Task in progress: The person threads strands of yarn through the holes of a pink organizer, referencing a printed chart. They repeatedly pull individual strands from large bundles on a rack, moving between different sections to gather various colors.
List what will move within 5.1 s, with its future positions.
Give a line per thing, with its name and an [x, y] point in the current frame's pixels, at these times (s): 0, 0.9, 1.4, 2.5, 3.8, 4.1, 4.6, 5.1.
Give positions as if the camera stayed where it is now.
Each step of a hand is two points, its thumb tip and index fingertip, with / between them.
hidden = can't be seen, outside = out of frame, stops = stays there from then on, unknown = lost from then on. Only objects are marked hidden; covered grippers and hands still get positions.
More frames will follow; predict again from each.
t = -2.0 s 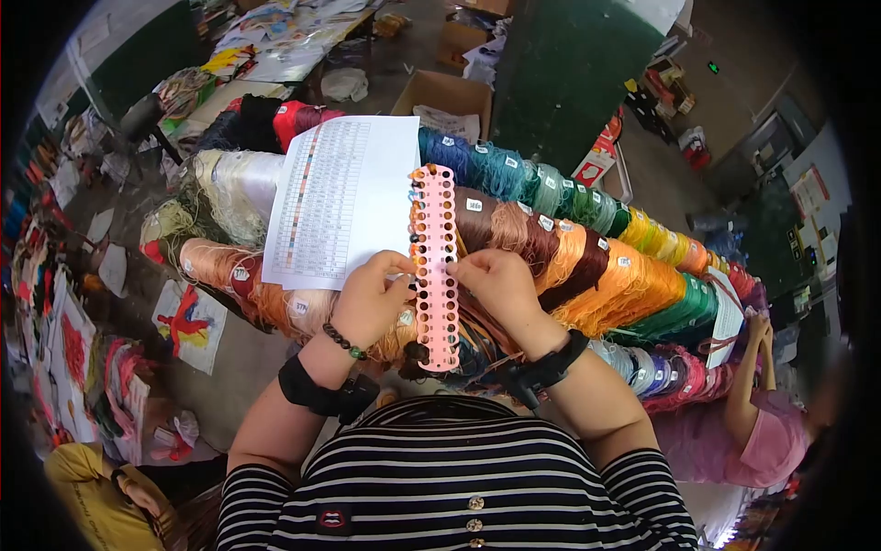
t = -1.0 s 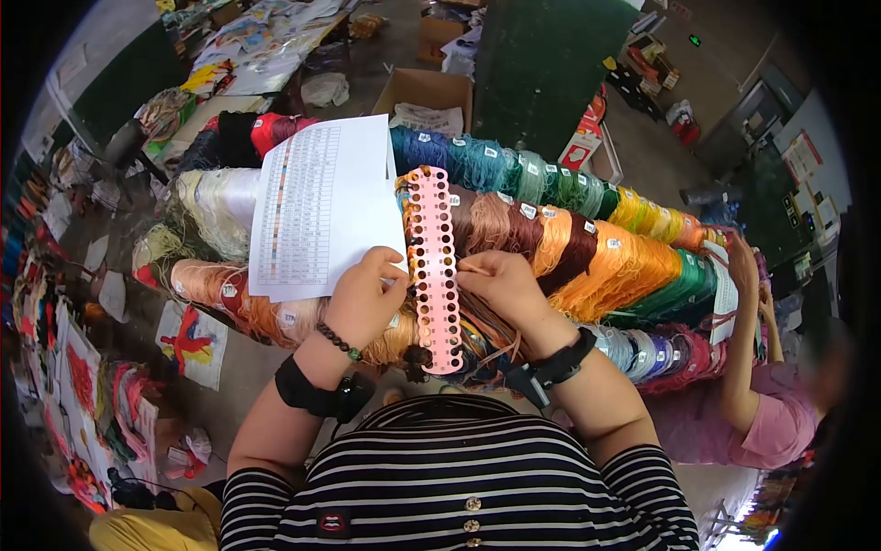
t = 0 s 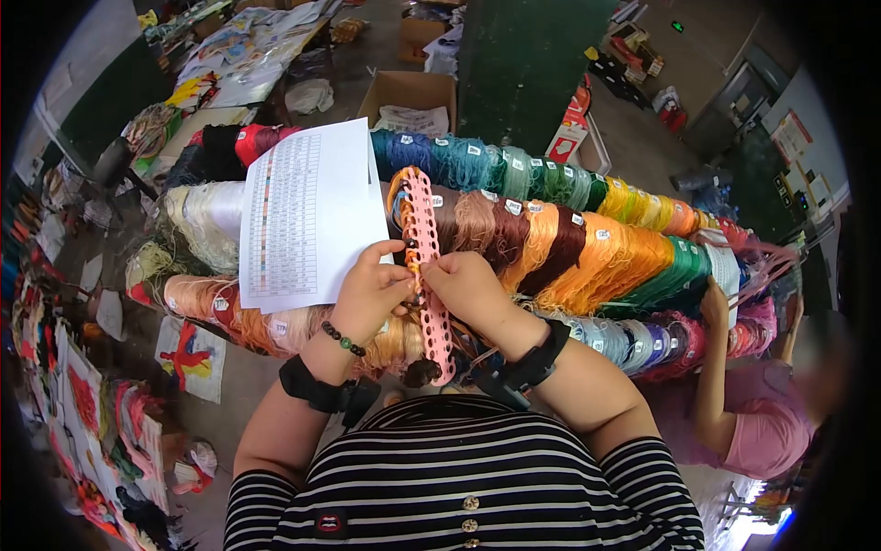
pink perforated thread organizer: [428, 273] [427, 276] [422, 282] [420, 282] [480, 273] [455, 262] [445, 265] [406, 186]
light orange yarn strand: [418, 275] [419, 281] [426, 275] [418, 284] [317, 286] [302, 306] [312, 313] [319, 330]
left hand: [412, 282]/[401, 250] [414, 285]/[404, 252] [403, 288]/[397, 250] [383, 279]/[382, 257] [181, 286]/[192, 270] [154, 334]/[158, 317] [195, 337]/[189, 325] [143, 192]/[142, 188]
right hand: [427, 268]/[429, 290] [430, 284]/[437, 289] [423, 284]/[428, 288] [425, 287]/[432, 282] [485, 270]/[479, 269] [463, 262]/[461, 260] [453, 254]/[467, 262] [329, 61]/[340, 64]

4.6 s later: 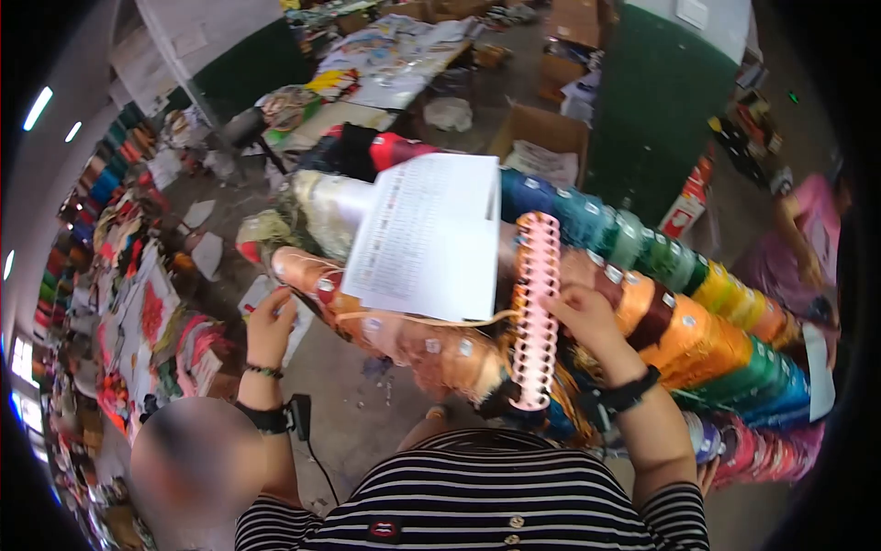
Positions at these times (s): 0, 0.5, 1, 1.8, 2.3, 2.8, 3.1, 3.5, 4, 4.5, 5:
pink perforated thread organizer: [537, 311] [518, 228] stops
gray-blue yarn strand: hidden hidden hidden [326, 144] [330, 137] [328, 138] [328, 142] [325, 133] [325, 136] [325, 130] [289, 102]
left hand: [293, 304]/[290, 292] [275, 166]/[274, 162] [304, 169]/[301, 149] stops
right hand: [546, 303]/[557, 314] [467, 110]/[477, 112] [318, 148]/[323, 145] [330, 143]/[332, 144] [333, 136]/[333, 137] [330, 137]/[331, 140] [328, 140]/[331, 144] [333, 127]/[334, 132] [331, 132]/[334, 134] [332, 123]/[332, 125] [296, 76]/[308, 76]

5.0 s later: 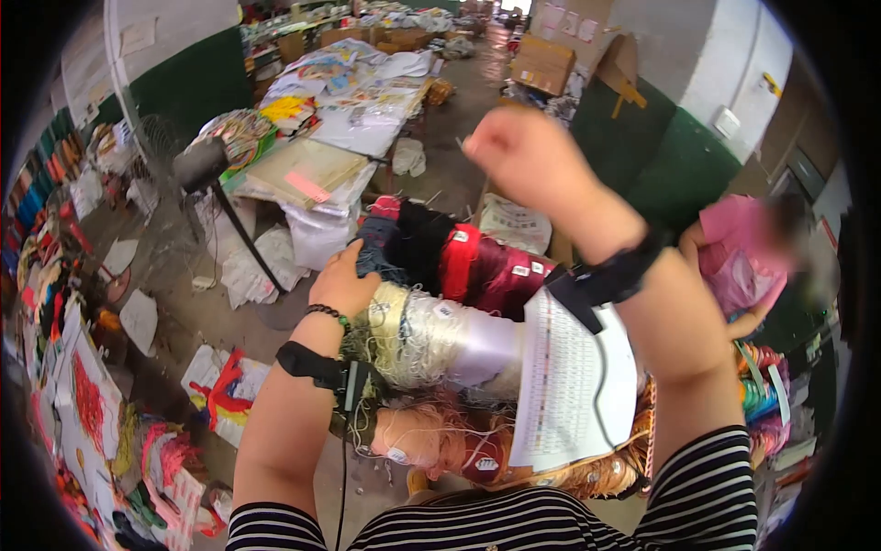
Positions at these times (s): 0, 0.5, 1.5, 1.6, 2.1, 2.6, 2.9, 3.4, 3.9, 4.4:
pink perforated thread organizer: [658, 366] [658, 366] [658, 366] [655, 424] [651, 421] [648, 420] [650, 419] [654, 424] stops
gray-blue yarn strand: [434, 186] [761, 459] [744, 434] [699, 431] [649, 432] [647, 428] [650, 426] [652, 437] [651, 434] [641, 439]
left hand: [372, 275]/[355, 241] [551, 294]/[549, 227] [661, 456]/[658, 453] [656, 450]/[652, 447] [655, 442]/[649, 431] [654, 442]/[648, 423] [658, 441]/[652, 421] [671, 442]/[667, 428] [669, 443]/[668, 422] [644, 456]/[657, 435]

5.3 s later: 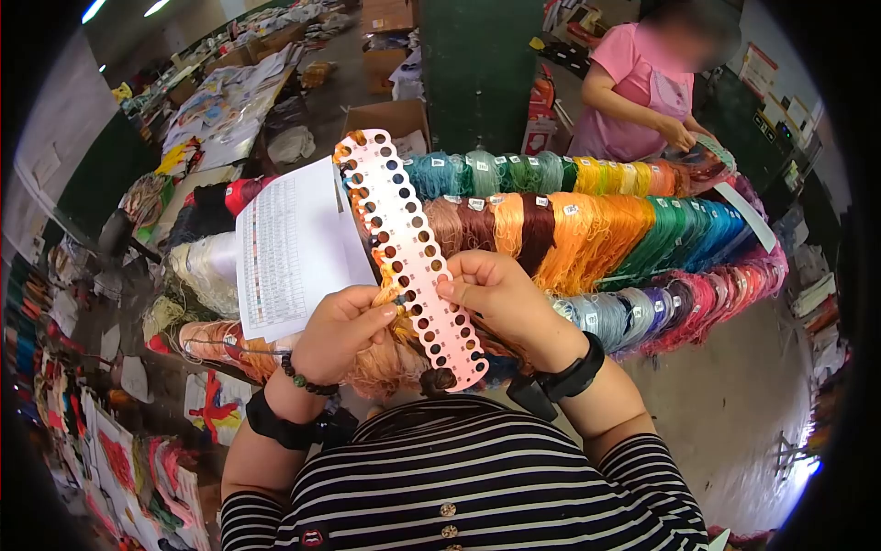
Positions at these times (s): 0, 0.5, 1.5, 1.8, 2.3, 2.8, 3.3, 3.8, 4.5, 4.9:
pink perforated thread organizer: [412, 259] [420, 270] [421, 275] [423, 269] [412, 267] [430, 270] [432, 266] [431, 266] [479, 234] [583, 213]
printed paper color chart: [299, 249] [299, 249] [299, 249] [299, 249] [299, 249] [299, 249] [301, 253] [302, 252] [299, 255] [269, 244]
light orange yarn strand: [384, 295] [389, 300] [381, 296] [380, 343] [380, 343] [380, 343] [380, 343] [380, 343] [377, 327] [427, 319]
gray-blue yarn strand: [390, 304] [396, 307] [390, 306] [376, 327] [274, 349] [304, 351] [304, 351] [304, 351] [297, 344] [341, 338]
left hand: [392, 305]/[403, 304] [397, 314]/[404, 313] [380, 315]/[387, 308] [373, 308]/[372, 290] [387, 318]/[387, 309] [237, 301]/[231, 292] [251, 278]/[251, 267] [257, 280]/[259, 271] [255, 285]/[258, 275] [228, 268]/[227, 246]
right hand: [437, 283]/[439, 291] [441, 289]/[445, 296] [441, 288]/[445, 295] [439, 286]/[441, 290] [431, 286]/[435, 292] [439, 283]/[438, 282] [441, 283]/[441, 279] [438, 282]/[439, 278] [495, 255]/[489, 254] [596, 230]/[587, 224]

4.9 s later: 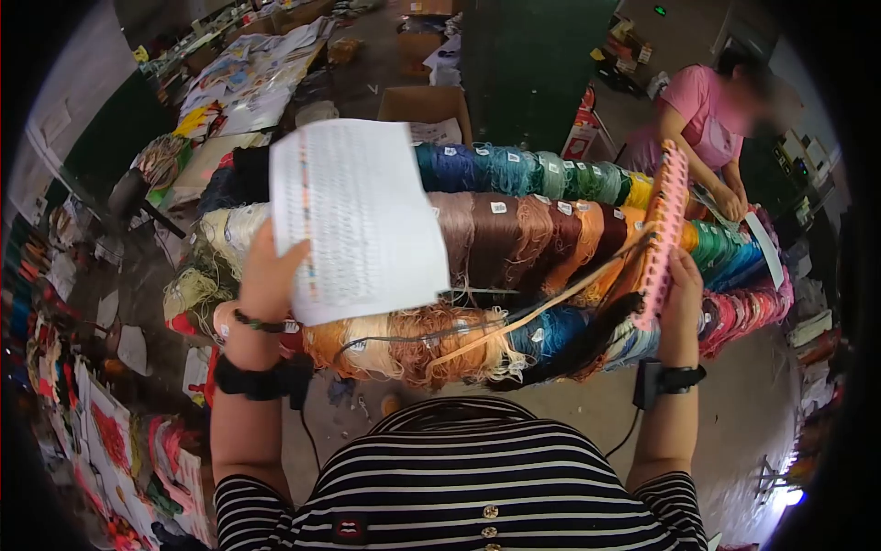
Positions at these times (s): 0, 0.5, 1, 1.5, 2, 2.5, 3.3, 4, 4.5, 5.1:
pink perforated thread organizer: [663, 234] [581, 255] stops
printed paper color chart: [357, 220] [294, 246] [278, 248] stops
light orange yarn strand: [530, 317] [440, 355] stops
gray-blue yarn strand: [447, 333] [395, 336] stops
olive-brown yarn strand: hidden hidden hidden hidden [365, 225] [366, 225] [367, 229] [363, 226] [355, 223] [623, 286]
left hand: [305, 244]/[302, 216] [247, 273]/[248, 253] [234, 275]/[229, 256] [328, 245]/[329, 240] [349, 228]/[345, 232] [332, 227]/[337, 230] [345, 232]/[344, 233] [337, 238]/[344, 235] [353, 245]/[349, 225] [373, 230]/[371, 191]
right hand: [675, 251]/[667, 244] [601, 258]/[608, 247] [399, 257]/[399, 240] [383, 232]/[376, 216] [388, 233]/[382, 216] [390, 232]/[382, 217] unknown

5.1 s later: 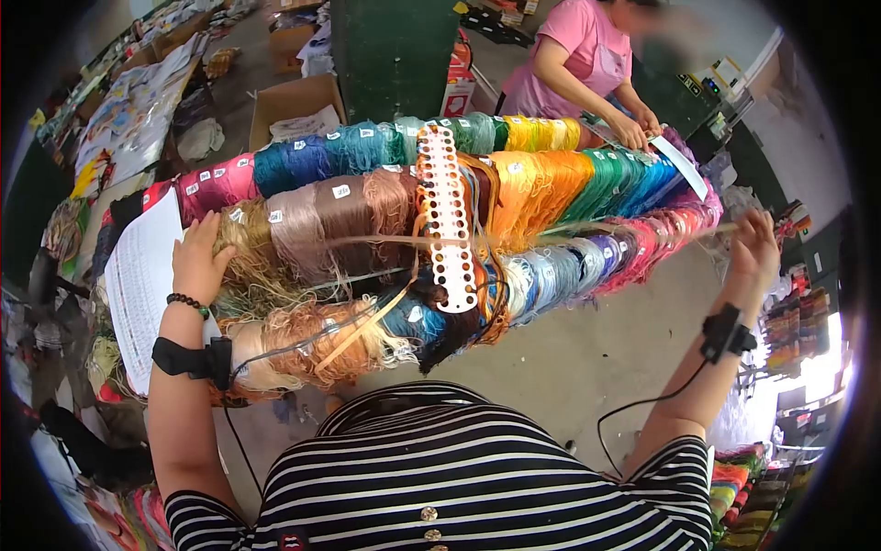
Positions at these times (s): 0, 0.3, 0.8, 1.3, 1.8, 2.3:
olive-brown yarn strand: [509, 237] [502, 231] [435, 236] [443, 235] [439, 230] [451, 246]
left hand: [228, 251]/[217, 213] [372, 251]/[375, 231] [424, 240]/[417, 226] [438, 238]/[430, 216] [424, 228]/[417, 210] [451, 247]/[447, 217]
right hand: [767, 218]/[766, 213] [612, 205]/[606, 200] [445, 235]/[444, 248] [450, 231]/[450, 247] [452, 233]/[451, 237] [464, 234]/[461, 232]

